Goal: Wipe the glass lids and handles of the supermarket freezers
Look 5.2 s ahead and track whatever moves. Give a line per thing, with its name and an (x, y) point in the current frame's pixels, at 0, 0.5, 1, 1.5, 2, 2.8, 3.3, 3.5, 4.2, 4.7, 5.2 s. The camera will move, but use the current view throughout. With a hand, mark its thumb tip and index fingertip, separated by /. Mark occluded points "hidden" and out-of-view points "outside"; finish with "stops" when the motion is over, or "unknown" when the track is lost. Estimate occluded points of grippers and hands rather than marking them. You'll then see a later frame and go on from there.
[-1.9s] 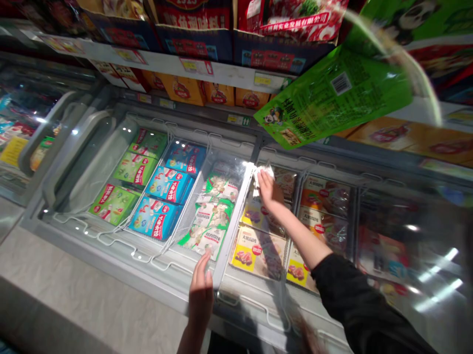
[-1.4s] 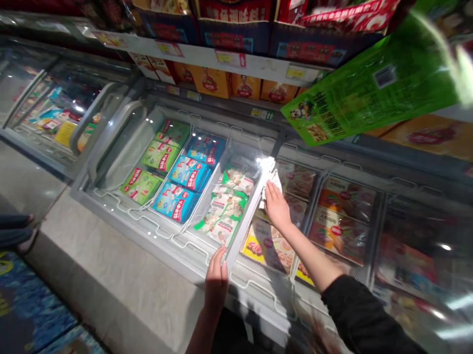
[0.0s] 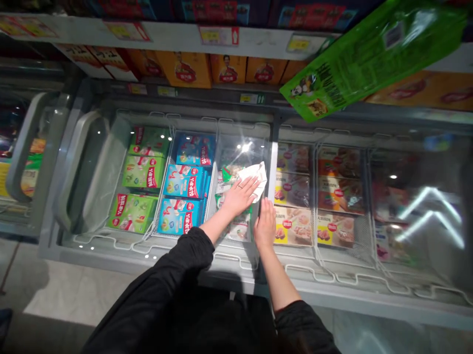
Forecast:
white wiping cloth: (253, 181) (270, 172) (238, 157) (236, 177) (262, 172) (228, 198) (217, 214) (227, 233) (159, 214) (102, 220) (154, 215)
left hand: (254, 195)/(259, 182) (269, 186)/(275, 174) (236, 172)/(242, 163) (230, 175)/(232, 161) (267, 187)/(274, 174) (233, 213)/(238, 198) (224, 225)/(224, 208) (235, 249)/(237, 231) (167, 227)/(166, 210) (111, 230)/(113, 213) (154, 231)/(163, 215)
right hand: (262, 218)/(264, 200) (265, 219)/(272, 202) (264, 218)/(270, 201) (264, 217)/(268, 200) (264, 217)/(268, 201) (260, 216)/(261, 199) (258, 214)/(259, 199) (257, 215)/(256, 200) (198, 230)/(199, 214) (182, 219)/(186, 204) (184, 220)/(186, 204)

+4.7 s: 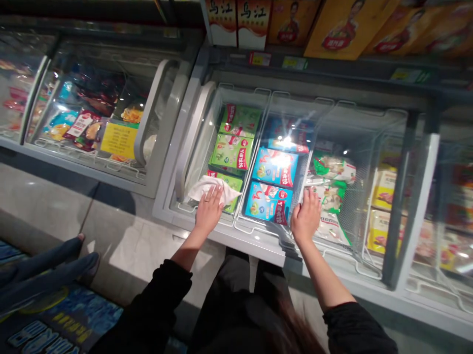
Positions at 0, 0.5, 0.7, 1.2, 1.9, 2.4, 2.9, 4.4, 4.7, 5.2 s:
white wiping cloth: (213, 192) (269, 196) (240, 194) (273, 161) (277, 141) (261, 151) (252, 197) (104, 153) (118, 163) (134, 138)
left hand: (221, 203)/(222, 187) (272, 212)/(279, 198) (246, 209)/(253, 197) (277, 178)/(281, 162) (285, 153)/(285, 138) (266, 167)/(271, 153) (259, 209)/(262, 192) (104, 171)/(112, 159) (130, 173)/(134, 162) (139, 156)/(148, 146)
right hand: (298, 205)/(304, 189) (298, 206)/(304, 190) (298, 206)/(304, 189) (297, 206)/(304, 189) (297, 205)/(303, 188) (297, 206)/(305, 189) (296, 206)/(305, 190) (146, 180)/(141, 162) (139, 172)/(137, 159) (155, 151)/(155, 136)

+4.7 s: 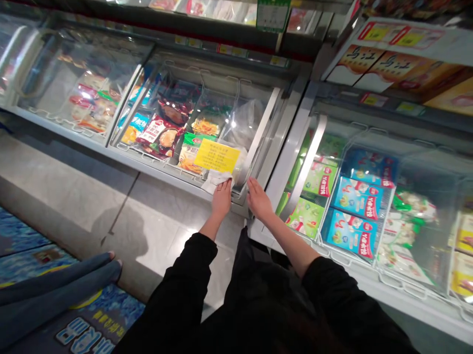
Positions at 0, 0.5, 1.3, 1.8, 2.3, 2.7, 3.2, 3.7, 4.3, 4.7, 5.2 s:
white wiping cloth: (218, 180) (233, 156) (230, 143) (222, 164) (232, 130) (238, 134) (187, 135) (231, 144) (217, 114) (226, 122) (249, 117)
left hand: (230, 191)/(232, 179) (236, 174)/(244, 165) (237, 156)/(239, 147) (229, 176)/(232, 169) (239, 142)/(240, 133) (241, 148)/(247, 139) (196, 143)/(194, 136) (231, 158)/(238, 151) (224, 125)/(224, 115) (223, 137)/(231, 128) (247, 133)/(255, 124)
right hand: (250, 194)/(246, 180) (260, 174)/(261, 159) (258, 169)/(260, 155) (257, 169)/(260, 154) (258, 169)/(258, 157) (260, 171)/(258, 156) (259, 170)/(258, 157) (257, 141)/(259, 125) (257, 129)/(264, 114) stops

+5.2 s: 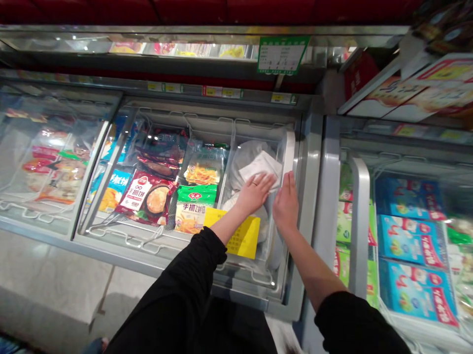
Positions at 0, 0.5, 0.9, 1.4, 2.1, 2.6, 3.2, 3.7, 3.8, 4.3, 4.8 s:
white wiping cloth: (261, 170) (193, 176) (253, 237) (159, 238) (209, 240) (222, 256) (182, 257) (249, 277) (225, 271) (191, 264) (204, 272)
left hand: (263, 192)/(271, 178) (207, 193)/(205, 181) (254, 270)/(265, 255) (188, 251)/(177, 240) (149, 247)/(157, 229) (144, 242)/(150, 225) stops
right hand: (280, 189)/(287, 171) (280, 189)/(286, 172) (279, 189)/(286, 173) (256, 214)/(260, 194) (193, 245)/(207, 231) (211, 268)/(217, 248) (183, 267)/(178, 260) (247, 284)/(246, 277) (227, 279)/(224, 271) (190, 271)/(189, 264) (196, 280)/(202, 269)

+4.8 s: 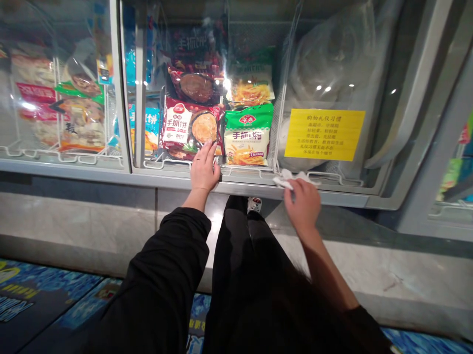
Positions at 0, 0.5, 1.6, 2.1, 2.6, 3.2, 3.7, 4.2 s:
white wiping cloth: (293, 181) (271, 175) (232, 166) (175, 158) (225, 171) (145, 162) (158, 130) (142, 136)
left hand: (215, 164)/(217, 144) (213, 163)/(216, 145) (152, 159)/(140, 144) (152, 158)/(143, 144) (144, 162)/(139, 147) (113, 153)/(106, 137) (115, 155)/(107, 137) (117, 154)/(109, 138)
right hand: (288, 189)/(287, 181) (268, 189)/(264, 174) (231, 185)/(220, 177) (177, 180)/(165, 172) (226, 186)/(216, 174) (144, 180)/(133, 171) (161, 149)/(151, 133) (144, 143)/(134, 128)

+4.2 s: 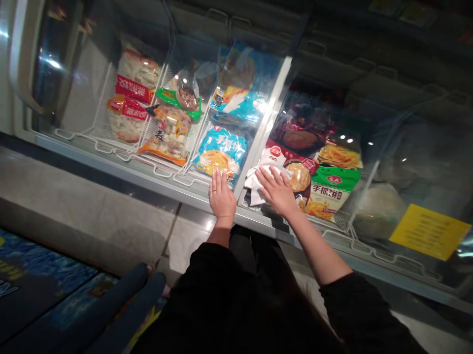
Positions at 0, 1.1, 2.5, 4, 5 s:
white wiping cloth: (262, 182) (285, 138) (302, 172) (257, 168) (344, 145)
left hand: (226, 188)/(223, 171) (229, 182)/(233, 164) (264, 117)/(264, 97) (234, 182)/(245, 165) (247, 189)/(250, 168)
right hand: (261, 189)/(255, 172) (278, 152)/(272, 133) (292, 177)/(293, 158) (258, 166)/(264, 158) (312, 156)/(312, 139)

